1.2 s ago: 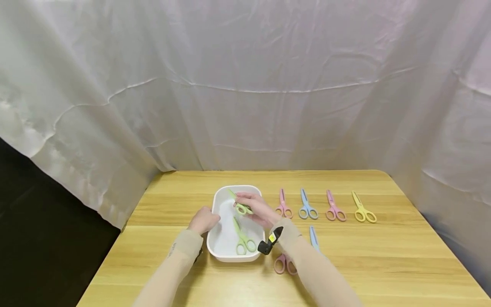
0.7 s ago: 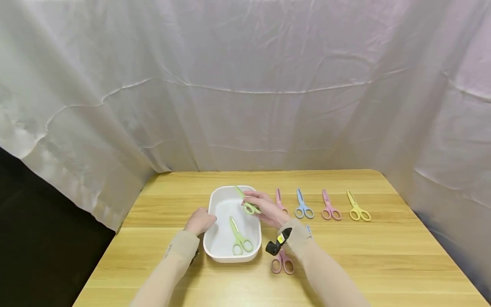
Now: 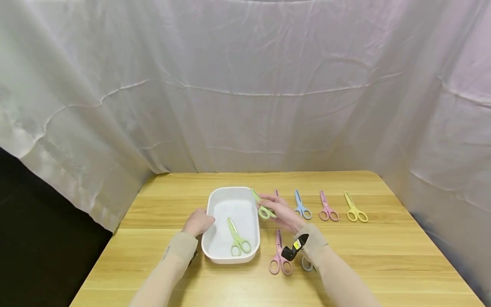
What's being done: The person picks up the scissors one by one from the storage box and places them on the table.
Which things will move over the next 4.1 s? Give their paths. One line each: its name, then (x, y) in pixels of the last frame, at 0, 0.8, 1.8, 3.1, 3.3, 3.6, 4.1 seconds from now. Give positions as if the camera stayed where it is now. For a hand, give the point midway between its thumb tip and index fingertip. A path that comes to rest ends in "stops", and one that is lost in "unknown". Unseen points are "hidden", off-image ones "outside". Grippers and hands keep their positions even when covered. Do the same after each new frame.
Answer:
light green scissors: (262, 207) (278, 214) (301, 220) (328, 231) (331, 234) (333, 239) (336, 243)
right hand: (260, 200) (276, 207) (299, 212) (327, 223) (330, 226) (333, 230) (335, 236)

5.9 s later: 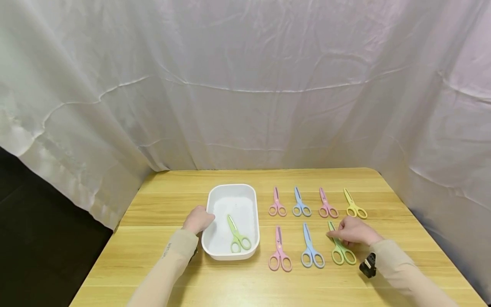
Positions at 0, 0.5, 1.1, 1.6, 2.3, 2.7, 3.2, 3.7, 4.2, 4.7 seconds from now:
right hand: (336, 238) (337, 239) (339, 240) (333, 228) (312, 221) (296, 218) (277, 217) (258, 219) (244, 223) (237, 228)

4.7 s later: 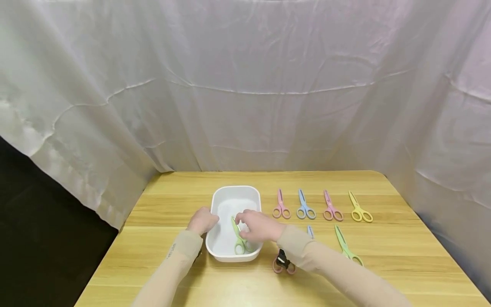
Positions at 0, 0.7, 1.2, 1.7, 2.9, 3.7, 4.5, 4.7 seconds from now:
right hand: (240, 229) (236, 236) (235, 238) (236, 239) (233, 230) (231, 227) (234, 223) (238, 223)

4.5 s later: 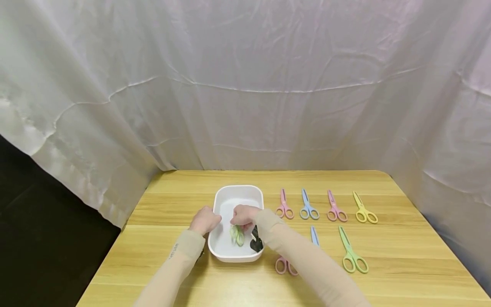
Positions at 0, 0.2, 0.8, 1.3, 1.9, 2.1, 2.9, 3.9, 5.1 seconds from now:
light green scissors: (237, 229) (238, 229) (241, 225) (240, 221) (240, 211) (240, 210) (239, 208) (247, 203) (271, 202)
right hand: (236, 224) (240, 223) (240, 218) (238, 207) (238, 204) (238, 203) (236, 198) (244, 194) (266, 192)

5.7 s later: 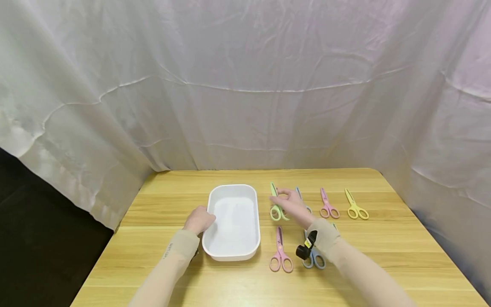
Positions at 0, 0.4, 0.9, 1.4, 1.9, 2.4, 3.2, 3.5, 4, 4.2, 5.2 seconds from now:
light green scissors: (277, 204) (282, 205) (289, 208) (296, 209) (302, 211) (312, 213) (326, 217) (332, 219) (342, 223) (348, 225) (361, 233)
right hand: (273, 196) (278, 199) (285, 201) (293, 203) (298, 205) (307, 205) (321, 209) (325, 212) (336, 217) (341, 220) (355, 228)

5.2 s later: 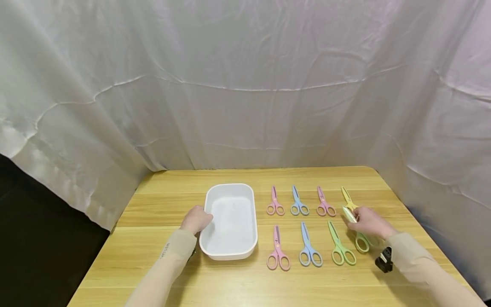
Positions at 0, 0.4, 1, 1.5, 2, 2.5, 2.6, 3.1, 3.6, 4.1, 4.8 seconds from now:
light green scissors: (357, 231) (360, 234) (365, 238) (369, 241) (371, 243) stops
right hand: (351, 226) (354, 228) (360, 230) (362, 232) stops

